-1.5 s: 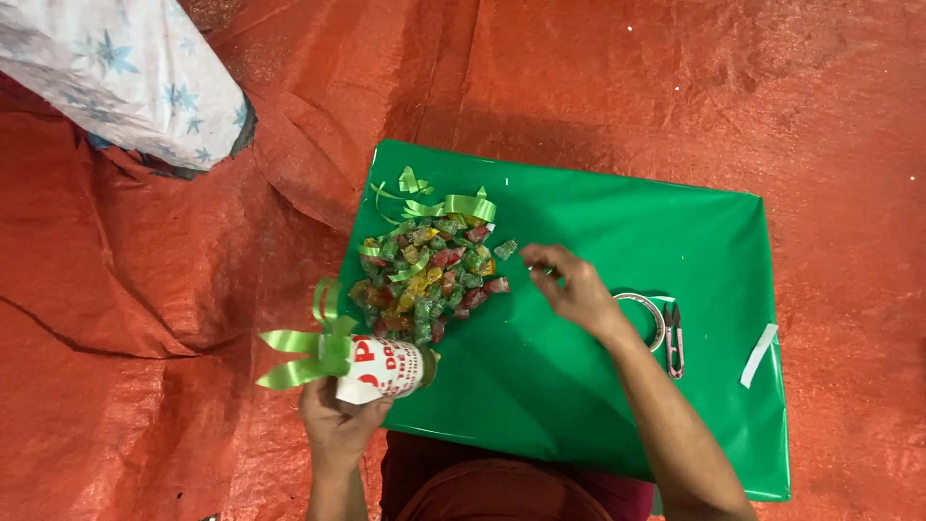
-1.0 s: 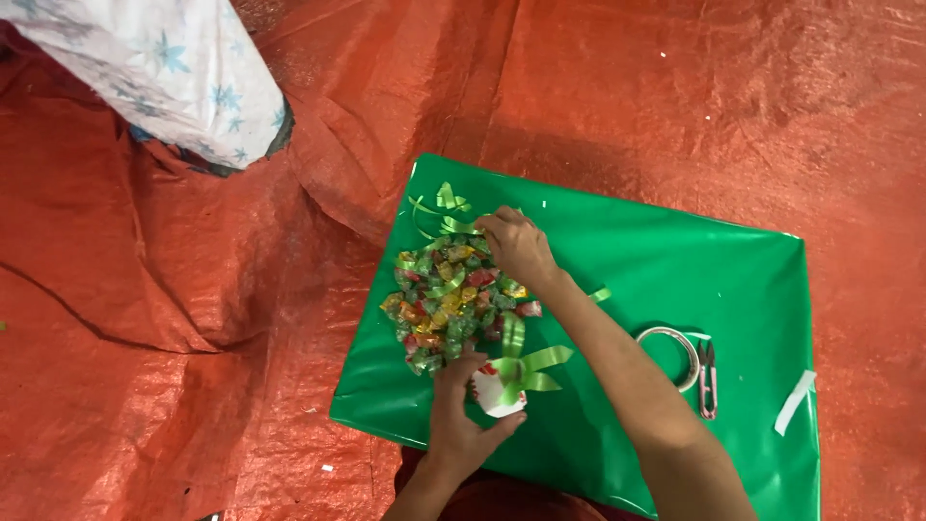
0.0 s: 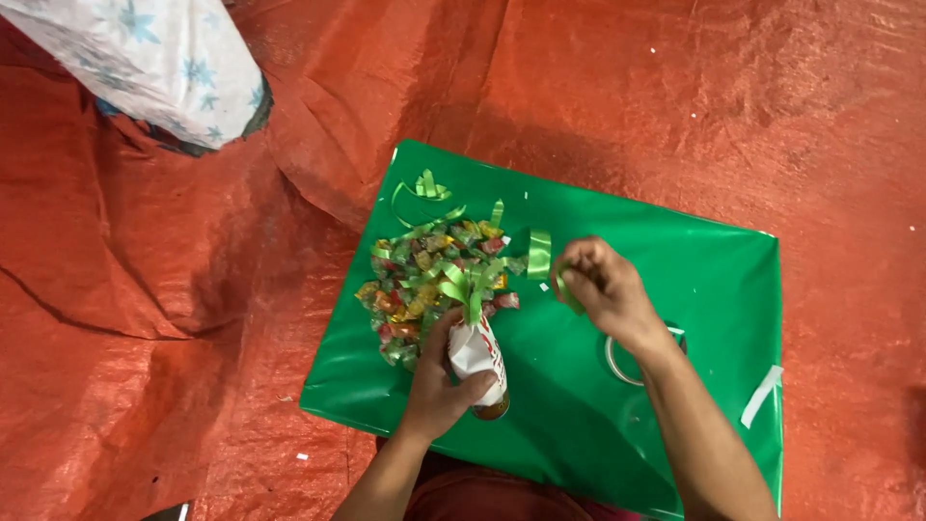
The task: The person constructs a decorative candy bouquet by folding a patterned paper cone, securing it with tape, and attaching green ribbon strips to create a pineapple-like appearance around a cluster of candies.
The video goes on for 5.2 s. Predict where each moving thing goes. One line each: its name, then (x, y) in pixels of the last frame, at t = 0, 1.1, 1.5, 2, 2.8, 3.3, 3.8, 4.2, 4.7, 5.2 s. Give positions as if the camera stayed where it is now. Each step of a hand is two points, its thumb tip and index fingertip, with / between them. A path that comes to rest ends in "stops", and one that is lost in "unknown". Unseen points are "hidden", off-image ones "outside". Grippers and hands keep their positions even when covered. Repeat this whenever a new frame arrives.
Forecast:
red-and-white paper cone with green ribbon leaves: (476, 355) (510, 415) (524, 416) (526, 412) (530, 401) (537, 412) (536, 410) (524, 381) (485, 367) (500, 379)
pointed green ribbon strip: (566, 289) (556, 332) (575, 350) (575, 347) (594, 396) (580, 401) (584, 403) (599, 382) (622, 274) (622, 274)
left hand: (490, 382)/(465, 316) (493, 438)/(515, 364) (504, 446)/(525, 367) (509, 443)/(526, 364) (512, 430)/(520, 355) (516, 436)/(528, 362) (517, 435)/(528, 362) (516, 418)/(521, 349) (489, 406)/(468, 339) (493, 414)/(479, 349)
right hand: (564, 276)/(562, 265) (549, 356)/(551, 351) (557, 355)/(554, 346) (547, 363)/(544, 358) (574, 391)/(577, 386) (570, 386)/(574, 378) (571, 389)/(578, 387) (591, 378)/(596, 368) (664, 294)/(658, 275) (707, 351)/(711, 325)

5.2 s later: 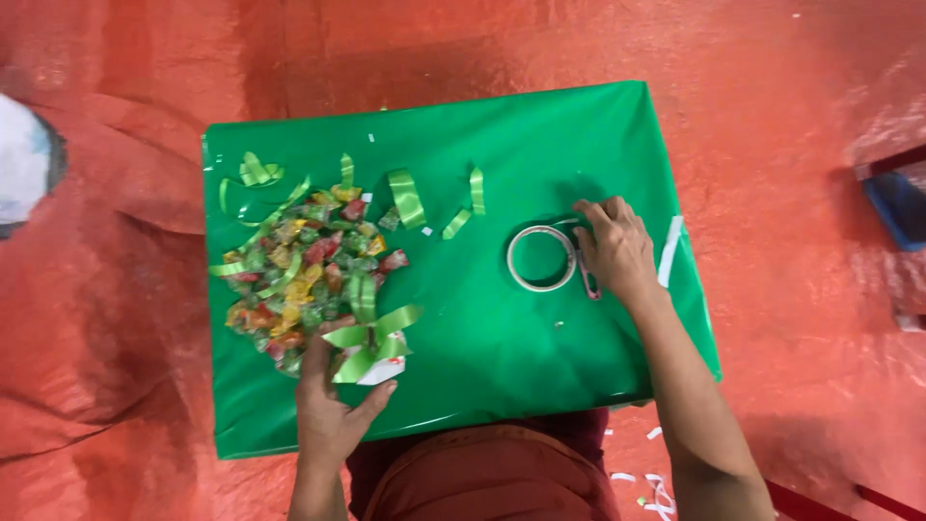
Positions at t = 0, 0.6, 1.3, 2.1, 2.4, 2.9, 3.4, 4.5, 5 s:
roll of white tape: (541, 258) (539, 260) (498, 466) (422, 433) (442, 451) (454, 478) (456, 451) hidden (416, 380)
left hand: (389, 387)/(349, 330) (345, 410)/(291, 376) (412, 434)/(408, 424) (399, 476)/(386, 479) (426, 514)/(412, 515) (405, 487)/(392, 490) (387, 449)/(358, 434) (360, 409)/(318, 375) (365, 374)/(351, 366)
right hand: (584, 233)/(579, 207) (559, 233)/(548, 221) (466, 429)/(444, 429) (462, 442)/(430, 432) (442, 480)/(443, 436) (444, 457)/(442, 448) (440, 426)/(434, 417) (417, 378)/(426, 377) (408, 359)/(422, 362)

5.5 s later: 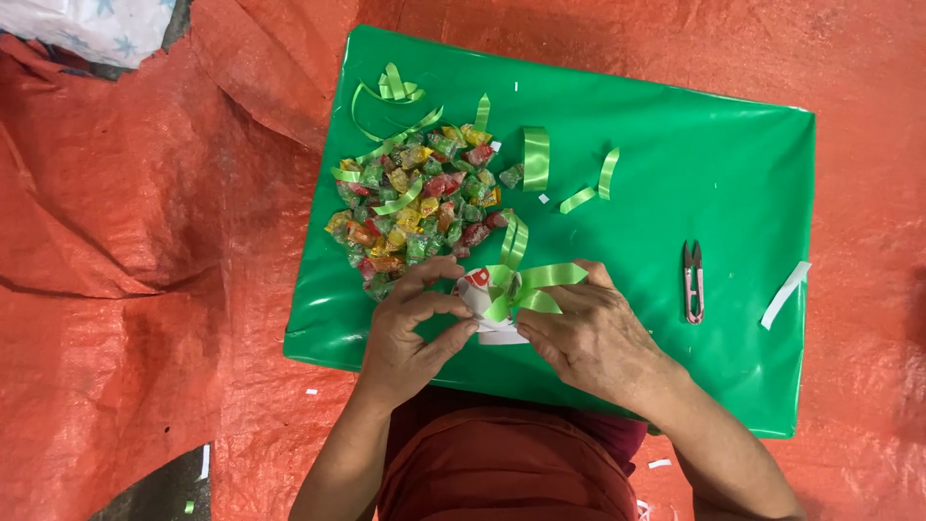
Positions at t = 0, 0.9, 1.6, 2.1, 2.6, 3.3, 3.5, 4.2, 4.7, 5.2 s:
red-and-white paper cone with green ribbon leaves: (485, 295) (486, 299) (483, 298) (491, 305) (483, 311) (477, 322) (470, 338) (467, 363) (461, 374) (464, 361)
roll of white tape: (512, 334) (514, 336) (512, 332) (520, 329) (506, 339) (507, 355) (535, 376) (571, 426) (591, 410) (636, 375)
left hand: (476, 317)/(471, 313) (487, 324)/(481, 268) (484, 318)/(480, 268) (476, 321)/(475, 267) (489, 337)/(483, 272) (471, 346)/(478, 284) (458, 358)/(472, 293) (452, 383)/(466, 323) (464, 399)/(479, 338) (456, 382)/(467, 326)
right hand: (525, 324)/(525, 322) (525, 324)/(523, 322) (523, 315)/(535, 319) (525, 314)/(550, 315) (504, 327)/(541, 320) (516, 335)/(514, 303) (524, 328)/(512, 314) (567, 388)/(540, 398) (576, 377)/(566, 383) (599, 326)/(586, 343)

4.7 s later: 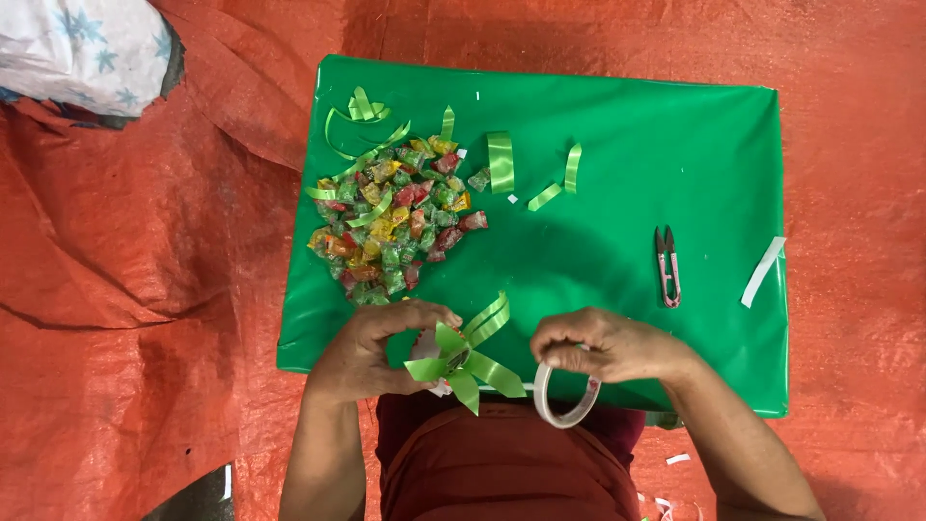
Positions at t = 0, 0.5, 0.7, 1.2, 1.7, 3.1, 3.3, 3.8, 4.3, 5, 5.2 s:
red-and-white paper cone with green ribbon leaves: (443, 362) (452, 351) (460, 370) (473, 280) (510, 240) (513, 287) (518, 299) (528, 314) (551, 291) (522, 289) (515, 294)
roll of white tape: (567, 388) (617, 354) (627, 379) (597, 260) (612, 244) (598, 277) (602, 283) (610, 267) (594, 290) (573, 321) (568, 329)
left hand: (438, 381)/(448, 322) (435, 368)/(441, 314) (441, 384)/(454, 339) (472, 295)/(462, 252) (510, 251)/(505, 204) (504, 294)/(510, 246) (510, 303)/(520, 259) (513, 322)/(530, 274) (542, 286)/(534, 231) (542, 309)/(529, 247) (534, 311)/(526, 243)
right hand: (550, 357)/(543, 364) (577, 308)/(567, 327) (582, 333)/(565, 349) (595, 219)/(577, 223) (600, 232)/(588, 217) (585, 265)/(591, 271) (583, 266)/(587, 270) (578, 286)/(582, 279) (590, 283)/(584, 272) (589, 265)/(551, 266) (571, 284)/(541, 286)

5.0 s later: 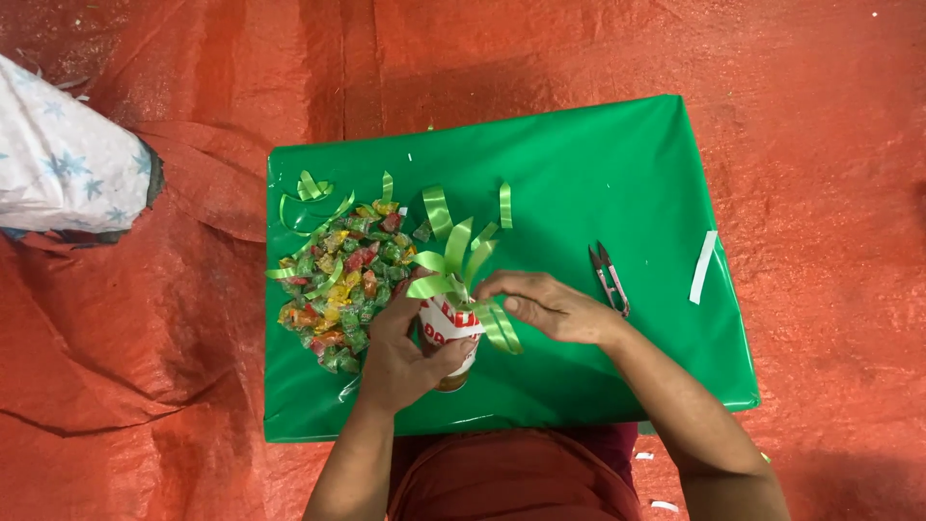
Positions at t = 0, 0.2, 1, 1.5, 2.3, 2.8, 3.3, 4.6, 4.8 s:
red-and-white paper cone with green ribbon leaves: (450, 331) (442, 338) (432, 331) (448, 359) (443, 343) (446, 358) (439, 349) (476, 392) (469, 381)
roll of white tape: (511, 351) (508, 360) (518, 377) (547, 374) hidden hidden hidden hidden hidden
left hand: (471, 348)/(452, 291) (462, 351)/(447, 288) (457, 358)/(437, 303) (445, 392)/(441, 306) (464, 352)/(435, 321) (449, 387)/(433, 341) (462, 367)/(427, 322) (456, 413)/(459, 328) (449, 394)/(454, 337)
right hand: (510, 298)/(480, 303) (502, 317)/(480, 322) (536, 389)/(552, 396) (548, 370)/(558, 367) (519, 441)/(518, 447) (568, 387)/(565, 399) (544, 446)/(538, 453) (516, 343)/(541, 339) (531, 379)/(554, 374)

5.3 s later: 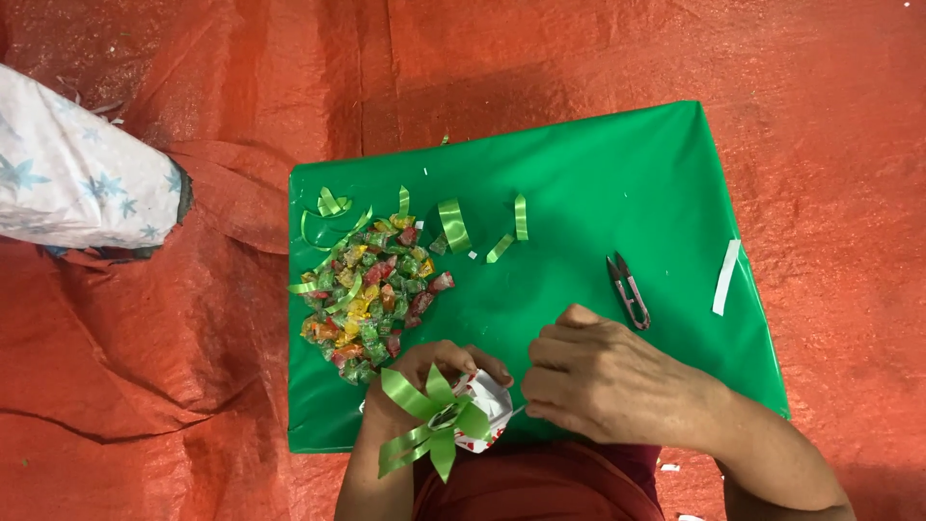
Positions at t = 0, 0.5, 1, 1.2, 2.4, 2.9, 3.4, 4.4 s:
red-and-white paper cone with green ribbon leaves: (476, 412) (478, 375) (459, 362) (483, 332) (489, 326) (479, 340) (473, 333) (462, 323)
pink thread snips: (629, 291) (629, 291) (620, 281) (617, 278) (571, 332) (559, 328) (541, 327) hidden
left hand: (447, 388)/(466, 376) (475, 417)/(475, 332) (457, 393)/(457, 320) (487, 347)/(496, 312) (495, 363)/(487, 305) (493, 358)/(479, 307) (499, 369)/(476, 311) (488, 365)/(467, 305)
right hand: (533, 411)/(546, 397) (517, 359)/(525, 351) (604, 277)/(589, 261) (615, 297)/(623, 261) (553, 338)/(530, 325) (548, 316)/(524, 305) (543, 344)/(542, 321) (536, 325)/(543, 335)

